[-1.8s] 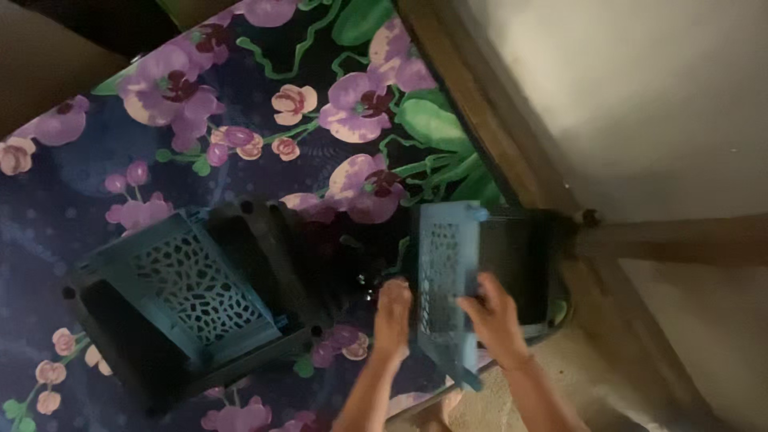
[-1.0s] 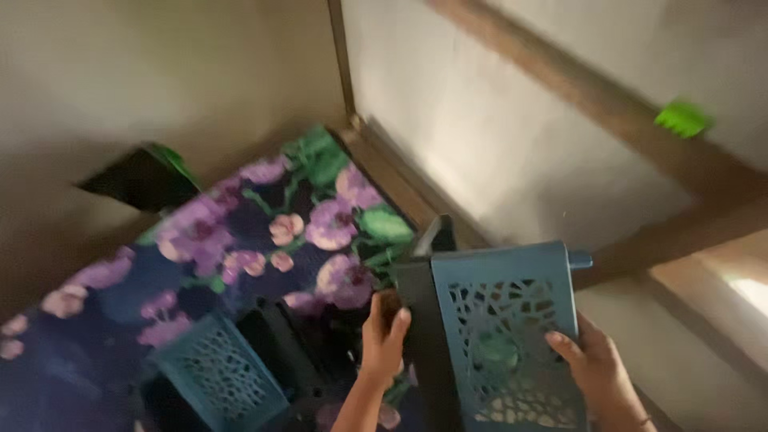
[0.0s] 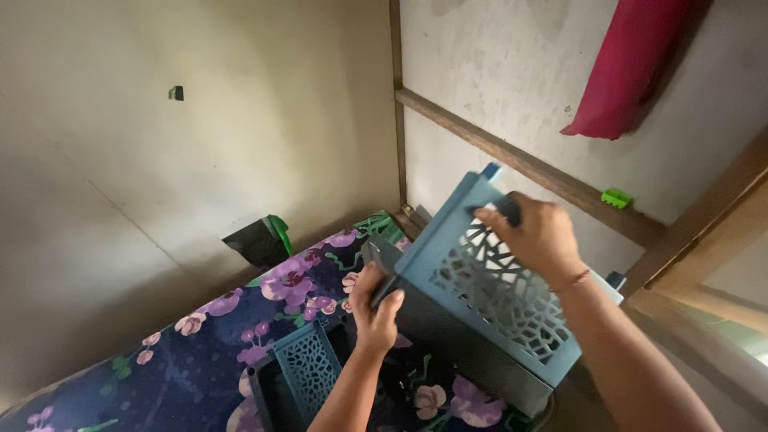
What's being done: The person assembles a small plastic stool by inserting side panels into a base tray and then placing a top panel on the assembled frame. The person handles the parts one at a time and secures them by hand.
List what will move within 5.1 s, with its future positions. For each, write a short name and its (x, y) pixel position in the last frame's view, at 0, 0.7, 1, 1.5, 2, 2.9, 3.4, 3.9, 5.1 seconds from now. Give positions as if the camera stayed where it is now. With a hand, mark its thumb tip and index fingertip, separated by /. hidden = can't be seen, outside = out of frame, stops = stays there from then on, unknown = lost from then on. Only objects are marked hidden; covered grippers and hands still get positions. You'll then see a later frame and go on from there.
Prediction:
black plastic tray: (462, 342) (469, 343) (451, 307) (435, 297) (444, 276) (463, 288) (456, 307) (443, 309) (554, 282)
blue lattice side panel: (504, 288) (491, 289) (458, 239) (435, 225) (439, 202) (448, 214) (444, 232) (414, 238) (424, 226)
left hand: (401, 290)/(389, 292) (393, 305)/(391, 292) (358, 293)/(360, 288) (338, 291)/(351, 283) (341, 283)/(351, 273) (396, 294)/(353, 257) (388, 326)/(351, 280) (340, 291)/(341, 293) (465, 338)/(420, 263)
right hand: (479, 211)/(506, 214) (442, 229)/(475, 215) (518, 218)/(544, 186) (527, 230)/(522, 232) (557, 264)/(540, 226) (533, 295)/(550, 224) (542, 257)/(541, 231) (508, 332)/(519, 225) (459, 329)/(480, 244)

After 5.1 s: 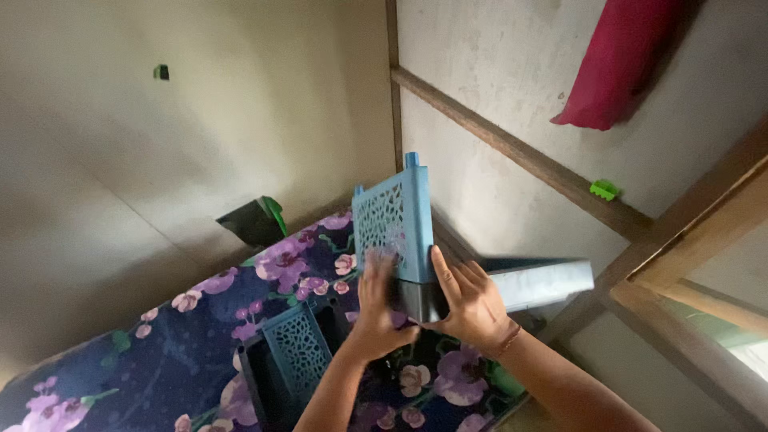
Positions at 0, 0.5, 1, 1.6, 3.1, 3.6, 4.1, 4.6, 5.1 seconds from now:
black plastic tray: (510, 284) (495, 241) (467, 259) (432, 301) (441, 317) (449, 298) (468, 310) (457, 336) (452, 342)
blue lattice side panel: (389, 224) (349, 247) (378, 198) (415, 200) (412, 236) (385, 262) (405, 296) (402, 333) (403, 349)
left hand: (424, 334)/(385, 260) (374, 292)/(397, 285) (371, 283)/(348, 268) (344, 273)/(332, 257) (355, 266)/(347, 262) (374, 321)/(374, 328) (410, 338)/(386, 322) (404, 361)/(394, 342) (408, 369)/(396, 351)
right hand: (417, 325)/(438, 245) (406, 332)/(388, 293) (373, 302)/(369, 285) (427, 259)/(421, 244) (472, 223)/(479, 215) (509, 322)/(535, 323) (522, 342)/(541, 334) (506, 360)/(523, 356) (499, 368)/(516, 349)

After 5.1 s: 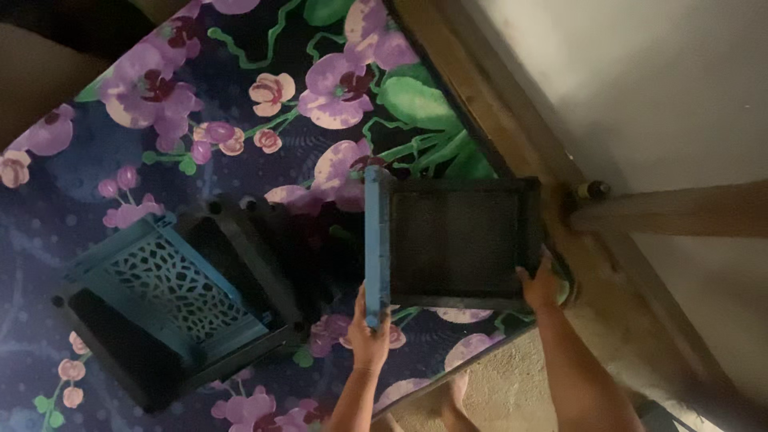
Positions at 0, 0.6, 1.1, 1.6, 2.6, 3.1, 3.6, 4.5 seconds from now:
black plastic tray: (456, 242) (471, 265) (471, 265) (471, 265) (471, 265) (471, 265) (459, 252) (455, 246)
blue lattice side panel: (170, 292) (170, 292) (209, 288) (186, 304) (614, 288) (601, 273) (579, 252) (581, 249)
left hand: (385, 305)/(364, 278) (234, 370)/(218, 363) (211, 342)/(176, 333) (130, 365)/(116, 349) (582, 336)/(656, 333) (438, 302)/(442, 267) (494, 332)/(496, 297) (536, 310)/(529, 299)
right hand: (518, 266)/(549, 241) (370, 268)/(388, 235) (257, 304)/(270, 271) (256, 306)/(286, 266) (615, 313)/(631, 299) (619, 284)/(630, 280) (594, 267)/(607, 267) (572, 253)/(594, 255)

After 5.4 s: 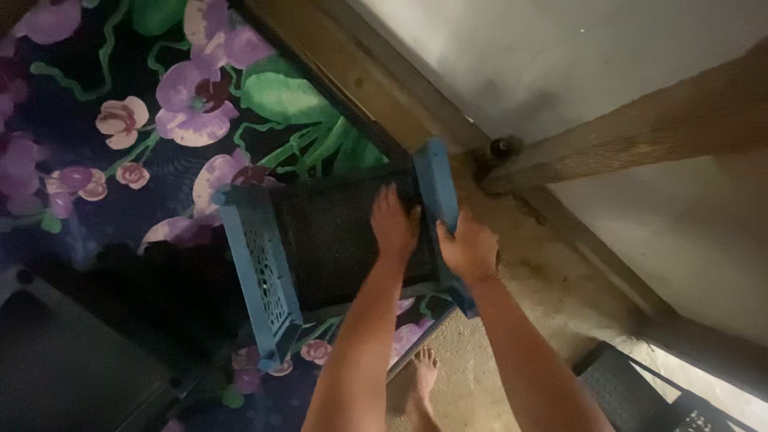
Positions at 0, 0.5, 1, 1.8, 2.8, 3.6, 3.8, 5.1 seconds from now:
black plastic tray: (348, 240) (334, 242) (370, 252) (372, 276) (381, 292) (380, 255) (373, 251) (372, 242)
blue lattice side panel: (262, 276) (262, 276) (237, 301) (345, 378) (379, 403) (300, 333) (281, 296) (297, 248)
blue lattice side panel: (443, 216) (444, 220) (442, 233) (401, 191) (396, 205) (468, 186) (466, 199) (466, 228)
left hand: (417, 207)/(391, 184) (419, 185)/(386, 158) (408, 182)/(378, 167) (339, 173)/(320, 176) (314, 198)/(309, 201) (200, 293)/(206, 269) (280, 317)/(237, 282) (187, 343)/(154, 316)
right hand: (439, 224)/(460, 221) (444, 225)/(461, 222) (447, 245)/(462, 218) (475, 234)/(520, 181) (455, 202)/(466, 203) (484, 236)/(492, 248) (480, 250)/(485, 242) (362, 294)/(391, 272)

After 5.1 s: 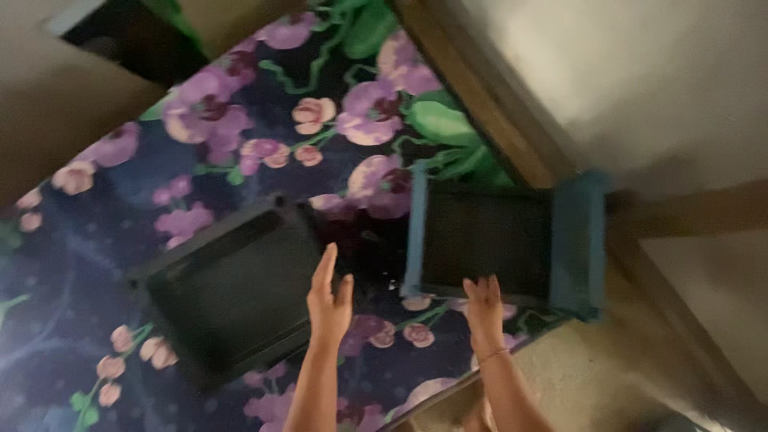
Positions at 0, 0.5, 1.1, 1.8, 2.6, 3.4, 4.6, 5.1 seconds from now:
black plastic tray: (238, 292) (236, 294) (250, 295) (434, 246) (497, 245) (494, 240) (496, 247) (499, 246)
left hand: (348, 273)/(333, 245) (208, 353)/(148, 355) (196, 368)/(174, 353) (338, 296)/(316, 265) (404, 284)/(386, 255) (403, 278)/(388, 251) (405, 266)/(392, 265) (397, 267)/(393, 266)
right hand: (468, 283)/(492, 274) (326, 279)/(352, 241) (338, 279)/(352, 253) (532, 280)/(564, 254) (580, 282)/(609, 260) (575, 281)/(606, 260) (588, 302)/(594, 294) (589, 293)/(603, 298)

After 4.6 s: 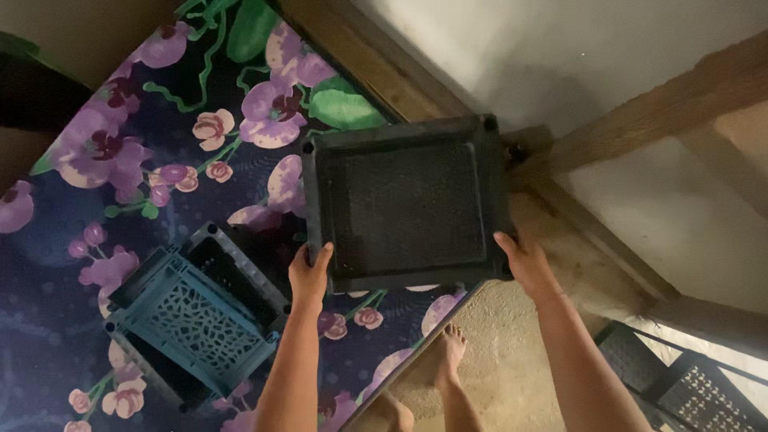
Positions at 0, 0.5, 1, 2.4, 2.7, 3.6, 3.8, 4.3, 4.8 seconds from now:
black plastic tray: (406, 204) (412, 203) (410, 205) (407, 212) (405, 211) (396, 207) (405, 206) (415, 200) (434, 195)
left hand: (329, 244)/(320, 246) (324, 247)/(324, 246) (322, 227)/(316, 226) (307, 154)/(310, 149) (307, 154)/(308, 149) (302, 153)/(307, 163) (295, 153)/(304, 163) (318, 162)/(316, 146) (343, 168)/(339, 134)
right hand: (497, 233)/(507, 226) (502, 226)/(519, 227) (487, 200)/(515, 184) (481, 157)/(501, 137) (478, 153)/(493, 135) (437, 142)/(459, 105) (334, 165)/(348, 136) (307, 176)/(309, 123) (346, 175)/(342, 124)

